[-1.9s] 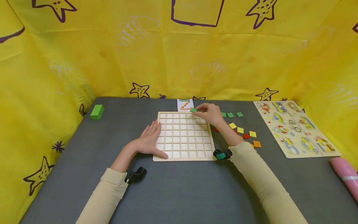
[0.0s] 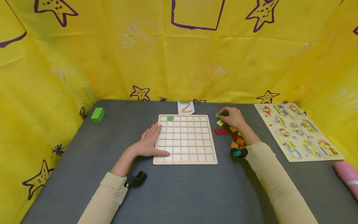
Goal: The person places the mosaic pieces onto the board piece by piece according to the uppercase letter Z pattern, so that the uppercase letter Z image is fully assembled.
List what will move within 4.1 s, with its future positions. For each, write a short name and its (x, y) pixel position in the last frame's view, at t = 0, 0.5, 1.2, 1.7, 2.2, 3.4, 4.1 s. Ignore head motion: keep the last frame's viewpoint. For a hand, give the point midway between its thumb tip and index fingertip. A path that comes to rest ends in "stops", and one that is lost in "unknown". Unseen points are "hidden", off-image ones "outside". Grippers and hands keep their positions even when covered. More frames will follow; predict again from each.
green mosaic tile: (218, 115) (208, 112) (176, 117) stops
green mosaic tile: (224, 117) (224, 117) (224, 117) (224, 117) hidden (184, 118) (184, 118)
right hand: (218, 115) (209, 114) (175, 119) (181, 117) (219, 115) (184, 120) (197, 115)

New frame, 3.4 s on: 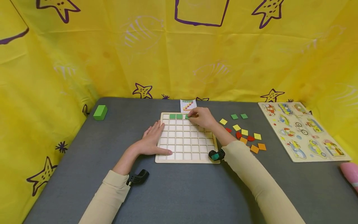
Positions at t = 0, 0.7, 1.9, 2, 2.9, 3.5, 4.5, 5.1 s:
green mosaic tile: (234, 116) (234, 116) (219, 113) (212, 113) (192, 116) stops
green mosaic tile: (244, 116) (244, 116) (244, 116) (244, 116) (244, 116) hidden (217, 114) (199, 116)
right hand: (187, 118) (200, 114) (219, 114) (212, 114) (193, 118) (235, 111) (216, 115) (198, 117)

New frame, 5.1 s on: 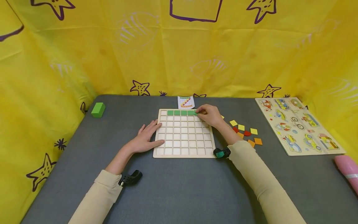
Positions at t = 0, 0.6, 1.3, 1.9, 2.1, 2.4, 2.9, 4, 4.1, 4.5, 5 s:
red quarter-circle mosaic tile: (217, 126) (217, 126) (217, 126) (216, 124) (211, 120) (201, 118) (198, 118) stops
yellow square mosaic tile: (223, 117) (223, 117) (223, 117) (223, 117) hidden hidden hidden (219, 117) (219, 117) (216, 116) (193, 117)
right hand: (195, 114) (200, 112) (217, 128) (216, 126) (210, 123) (200, 120) (196, 118) (219, 118) (219, 118) (216, 117) (194, 119)

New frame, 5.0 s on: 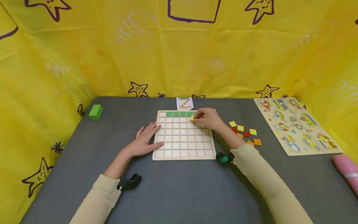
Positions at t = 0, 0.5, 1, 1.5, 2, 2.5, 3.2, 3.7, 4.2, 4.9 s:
red quarter-circle mosaic tile: (223, 127) (223, 127) (223, 127) (223, 127) (219, 125) (198, 125) (190, 125) stops
yellow square mosaic tile: (233, 124) (233, 124) (233, 124) (233, 124) (233, 124) (233, 124) (233, 124) (233, 124) (229, 124) (224, 124)
right hand: (193, 120) (188, 121) (203, 119) (223, 126) (219, 126) (197, 126) (189, 125) (192, 123) (218, 122) (222, 124)

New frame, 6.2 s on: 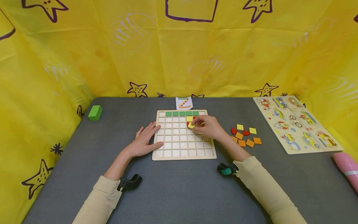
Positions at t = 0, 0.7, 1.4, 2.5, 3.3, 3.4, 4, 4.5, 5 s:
yellow square mosaic tile: (191, 126) (182, 125) stops
red quarter-circle mosaic tile: (234, 131) (234, 131) hidden (232, 129) (224, 130) (224, 129) (200, 128) (187, 131) (184, 131)
right hand: (191, 128) (182, 127) (207, 129) (228, 131) (224, 131) (223, 131) (199, 131) (184, 132) (183, 131)

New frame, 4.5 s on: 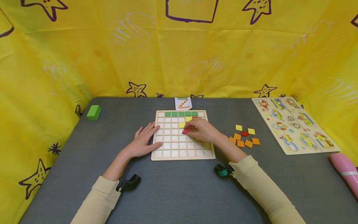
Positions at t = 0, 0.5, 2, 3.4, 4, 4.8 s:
yellow square mosaic tile: (239, 128) (239, 128) hidden (225, 127) (201, 128) (176, 131)
right hand: (184, 132) (183, 131) (229, 127) (224, 128) (200, 129) (175, 133)

